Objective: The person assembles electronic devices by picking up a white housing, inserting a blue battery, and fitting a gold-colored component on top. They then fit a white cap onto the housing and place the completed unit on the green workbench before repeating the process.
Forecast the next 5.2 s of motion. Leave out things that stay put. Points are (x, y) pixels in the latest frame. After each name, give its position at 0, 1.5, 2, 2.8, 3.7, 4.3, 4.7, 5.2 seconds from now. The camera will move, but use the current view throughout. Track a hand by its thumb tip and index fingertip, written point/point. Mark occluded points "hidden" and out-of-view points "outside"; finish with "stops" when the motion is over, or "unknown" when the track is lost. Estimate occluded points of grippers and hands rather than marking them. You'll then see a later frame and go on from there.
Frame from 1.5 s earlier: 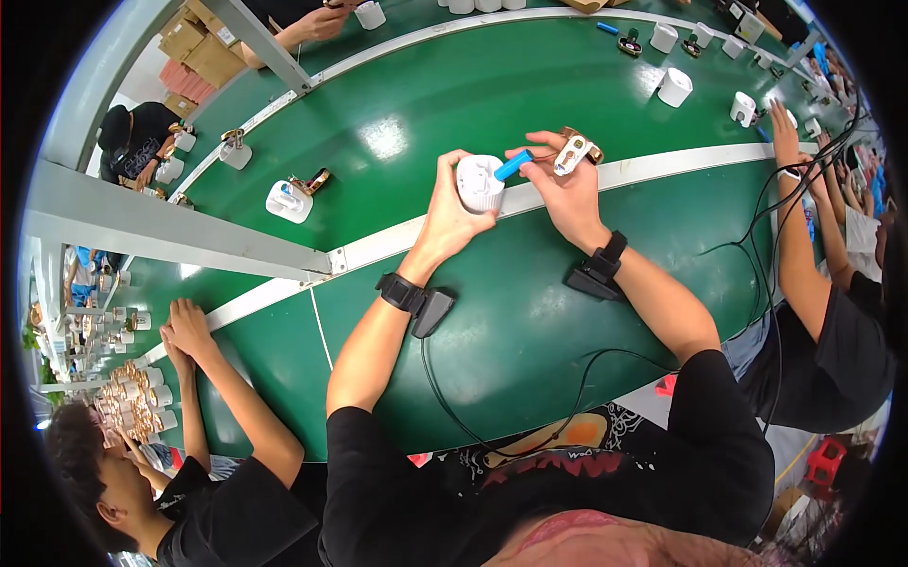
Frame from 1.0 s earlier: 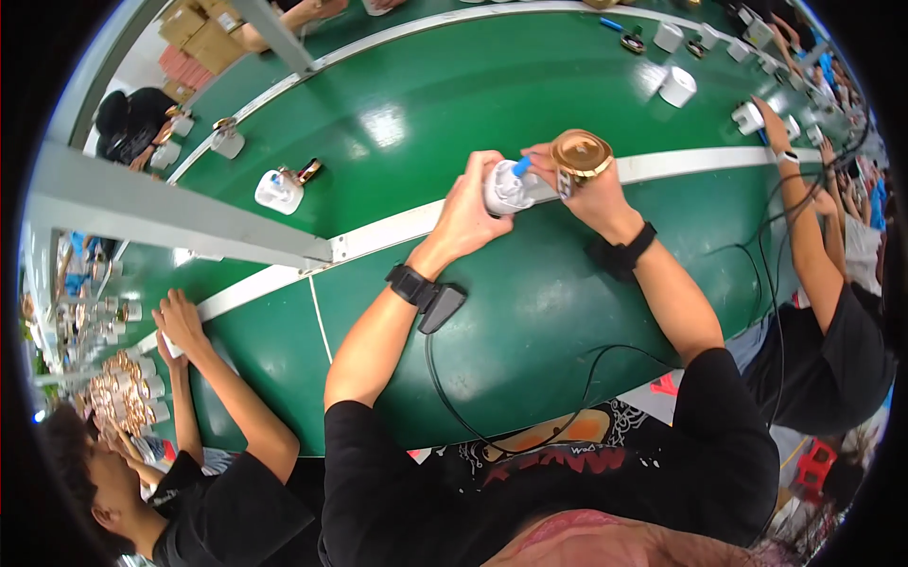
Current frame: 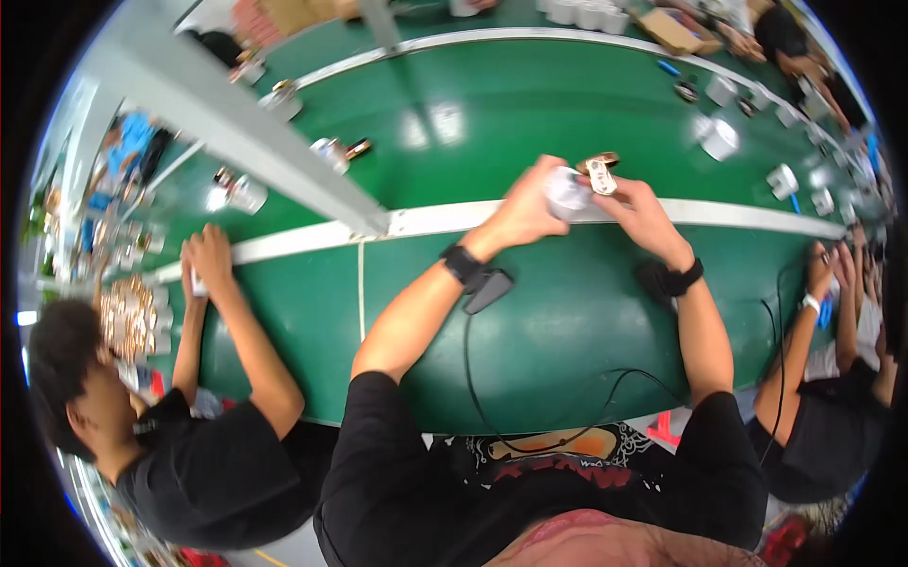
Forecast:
white plastic housing: (567, 193) (343, 148) stops
gold-colored top component: (599, 172) (359, 133) stops
white plastic housing: (718, 137) (528, 173) (542, 172) (542, 167) (549, 171) (568, 187) (578, 186) (584, 199)
gold-colored top component: (687, 91) (687, 91) (658, 83) (622, 199) (622, 199) (618, 228) (612, 226) (598, 237)
blue battery: (668, 68) (668, 68) (668, 68) (668, 68) (597, 167) (591, 181) (595, 183) (596, 198)
left hand: (564, 222)/(564, 170) (548, 194)/(522, 135) (554, 197)/(540, 136) (556, 193)/(535, 147) (566, 189)/(537, 151) (579, 199)/(563, 157) (574, 194)/(577, 161) (590, 214)/(589, 174)
right hand: (599, 189)/(590, 176) (608, 177)/(603, 173) (653, 91)/(663, 88) (629, 175)/(624, 154) (607, 166)/(606, 156) (609, 181)/(623, 180) (612, 178)/(624, 180) (605, 193)/(599, 182)

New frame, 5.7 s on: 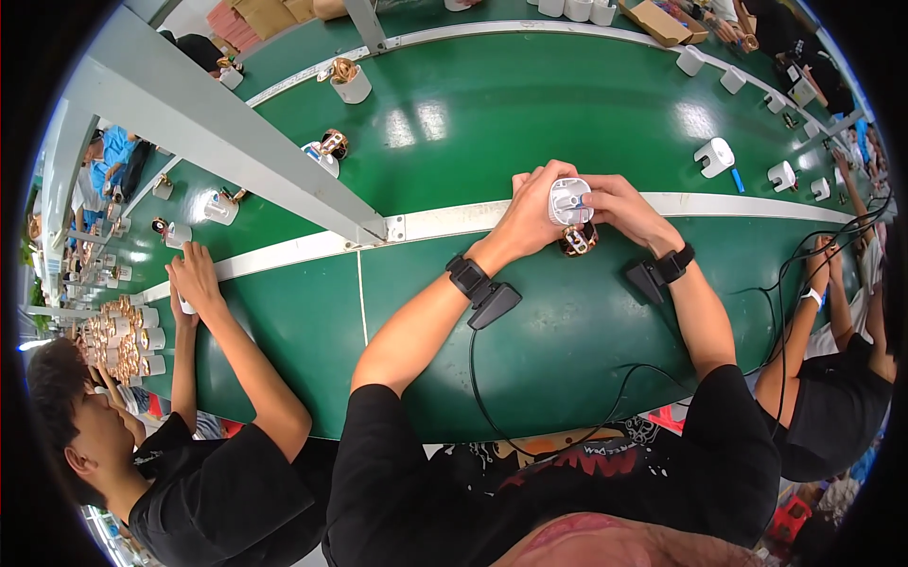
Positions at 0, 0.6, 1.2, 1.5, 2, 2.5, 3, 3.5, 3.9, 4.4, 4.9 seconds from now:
white plastic housing: (569, 201) (430, 130) (401, 139) stops
gold-colored top component: (577, 238) (466, 144) (427, 155) stops
blue battery: (575, 201) (446, 124) (414, 130) stops
white plastic housing: (714, 157) (714, 157) (714, 157) (706, 150) (608, 191) (568, 171) (562, 174) (591, 210) (580, 209) stops
gold-colored top component: hidden hidden (699, 136) (718, 130) (587, 147) (660, 152) (648, 159) (619, 185) (582, 225) (593, 175) (585, 172)
blue battery: (738, 180) (738, 180) (747, 160) (724, 148) (638, 161) (638, 160) (616, 160) (604, 186) (602, 188) (589, 188) hidden
left hand: (580, 222)/(574, 178) (452, 145)/(426, 111) (496, 130)/(465, 69) (576, 189)/(575, 151) (603, 218)/(591, 162) (575, 185)/(549, 150) (565, 204)/(559, 150) (578, 234)/(598, 183) (579, 234)/(601, 186) (571, 225)/(593, 179) (579, 227)/(594, 182)
right hand: (582, 194)/(560, 183) (755, 164)/(753, 162) (727, 140)/(716, 147) (687, 134)/(694, 135) (616, 159)/(604, 163) (649, 148)/(622, 132) (628, 150)/(615, 138) (617, 177)/(613, 163) (614, 192)/(610, 182) (615, 179)/(598, 190) (616, 174)/(610, 200)

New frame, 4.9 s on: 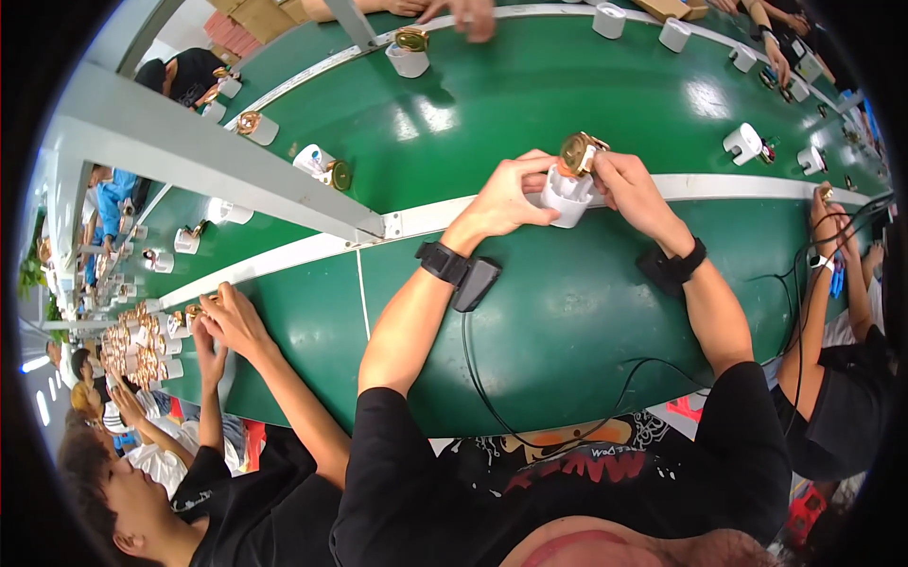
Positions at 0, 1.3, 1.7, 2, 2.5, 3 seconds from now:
white plastic housing: (566, 196) (384, 136) stops
gold-colored top component: (579, 153) (404, 109) stops
white plastic housing: (742, 143) (673, 138) (535, 172) (549, 177) (540, 178) (553, 188)
gold-colored top component: (768, 152) (768, 152) (768, 152) (768, 152) (740, 150) (535, 211)
blue battery: hidden (762, 146) (762, 146) (762, 146) (733, 151) (611, 150)
left hand: (556, 217)/(571, 167) (530, 165)/(466, 106) (555, 193)/(519, 147) (562, 202)/(538, 154) (555, 196)/(532, 148) (565, 211)/(553, 158)
right hand: (594, 156)/(591, 185) (671, 126)/(660, 120) (711, 128)/(703, 125) (760, 152)/(768, 145) (728, 136)/(716, 139) (622, 122)/(604, 113)

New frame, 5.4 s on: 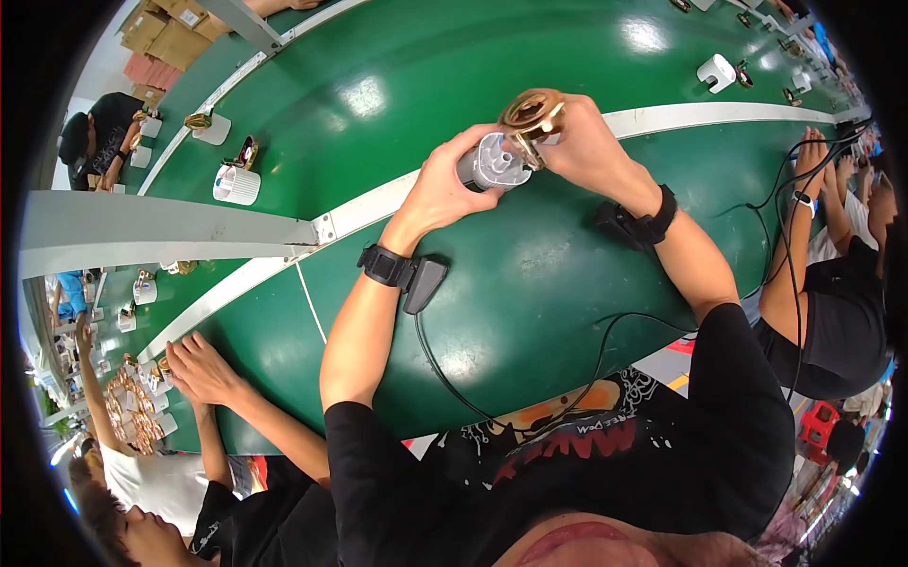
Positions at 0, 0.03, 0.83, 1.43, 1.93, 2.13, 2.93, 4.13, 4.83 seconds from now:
white plastic housing: (495, 162) (497, 162) (526, 156) (356, 114) (241, 163) stops
gold-colored top component: (532, 119) (523, 122) (508, 111) (334, 100) (317, 112) stops
white plastic housing: (715, 72) (715, 72) (715, 72) (693, 73) (550, 149) (523, 139) (526, 143) (482, 138) (469, 113)
gold-colored top component: (743, 75) (743, 75) (743, 75) (743, 75) (743, 75) (743, 75) (759, 133) (765, 138) (765, 138)
left hand: (497, 194)/(507, 138) (497, 194)/(506, 139) (509, 187)/(511, 132) (369, 125)/(318, 115) (535, 182)/(511, 115) (514, 167)/(489, 121) (523, 167)/(506, 126) (521, 154)/(486, 94) (485, 144)/(461, 94)
right hand: (510, 137)/(517, 127) (509, 139)/(517, 129) (521, 137)/(508, 121) (676, 77)/(691, 60) (548, 145)/(532, 138) (667, 53)/(672, 49) (752, 132)/(757, 140) (561, 121)/(561, 121) (555, 123)/(555, 122)

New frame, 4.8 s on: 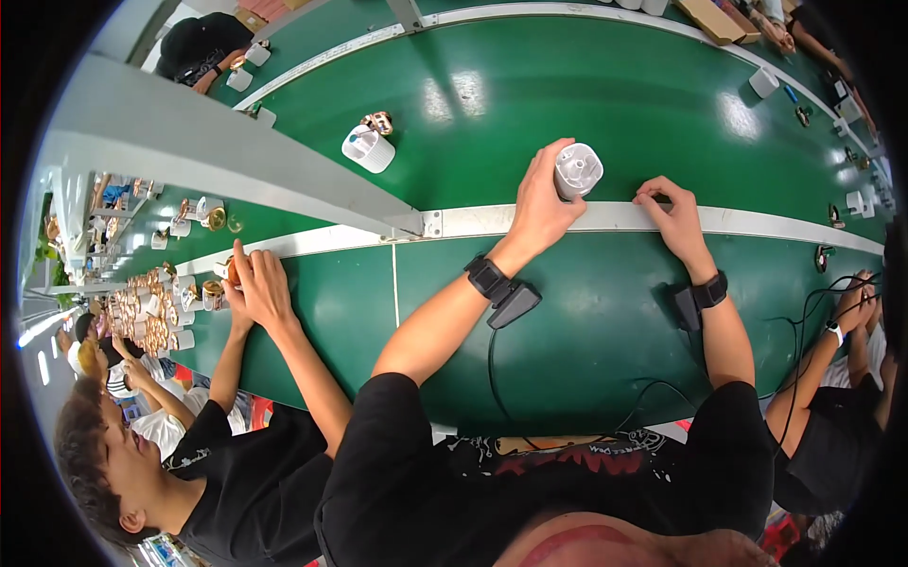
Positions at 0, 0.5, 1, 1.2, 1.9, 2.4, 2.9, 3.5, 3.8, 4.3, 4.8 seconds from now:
white plastic housing: (576, 170) (575, 172) (583, 177) (582, 174) (579, 175) (575, 173) (588, 171) (582, 172) (576, 169) (579, 172) (610, 194)
gold-colored top component: hidden hidden hidden hidden hidden (789, 139) (789, 139) (775, 134) (766, 145) (690, 177) (694, 178)
blue battery: hidden hidden hidden hidden hidden (783, 152) (783, 152) (750, 154) (724, 156) (653, 167) (631, 174)
left hand: (577, 194)/(570, 141) (573, 194)/(566, 146) (579, 198)/(571, 146) (578, 197)/(572, 144) (574, 196)/(566, 146) (573, 195)/(564, 145) (576, 189)/(565, 138) (578, 192)/(566, 141) (579, 186)/(565, 138) (577, 188)/(563, 139) (596, 206)/(602, 162)
right hand: (644, 193)/(644, 192) (642, 196)/(641, 195) (639, 198)/(640, 195) (638, 195)/(639, 193) (639, 197)/(640, 195) (634, 194)/(635, 192) (776, 154)/(790, 154) (764, 137)/(773, 135) (770, 142)/(764, 138) (667, 153)/(646, 144) (626, 166)/(637, 155)

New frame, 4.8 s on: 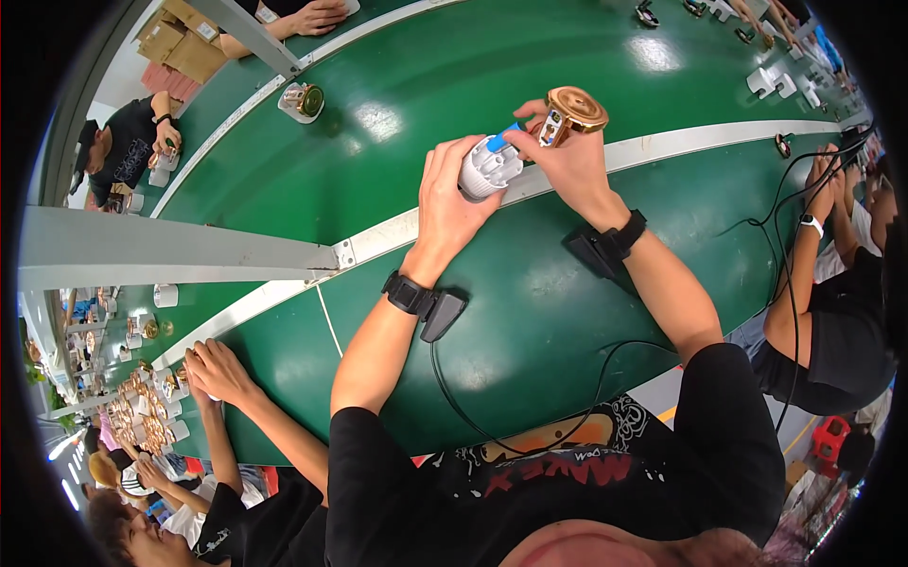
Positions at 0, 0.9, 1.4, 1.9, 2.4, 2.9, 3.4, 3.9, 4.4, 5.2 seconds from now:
white plastic housing: (490, 167) (482, 169) (480, 172) (383, 143) (317, 157) stops
gold-colored top component: (572, 113) (539, 136) (472, 129) (406, 110) (303, 126) stops
blue battery: (504, 137) (503, 153) (493, 162) (402, 152) (315, 151) stops
white plastic housing: (760, 84) (760, 84) (760, 84) (760, 84) (760, 84) (760, 84) (623, 69) (500, 156) (528, 137) (451, 167)
gold-colored top component: hidden hidden hidden hidden hidden hidden (751, 76) (751, 76) (751, 76) (589, 92)
blue battery: hidden hidden hidden hidden hidden hidden (742, 82) (742, 82) (742, 82) (624, 89)
left hand: (496, 186)/(483, 139) (485, 187)/(475, 141) (505, 189)/(468, 151) (406, 159)/(361, 130) (431, 162)/(411, 135) (453, 179)/(454, 169) (466, 179)/(452, 149) (478, 188)/(448, 140) (474, 183)/(444, 137) (480, 181)/(450, 132)
right hand: (508, 134)/(516, 119) (505, 160)/(520, 142) (508, 188)/(499, 154) (586, 118)/(578, 83) (696, 111)/(695, 109) (722, 95)/(747, 91) (596, 88)/(607, 91) (539, 150)/(532, 148) (720, 94)/(734, 88) (628, 74)/(599, 74)

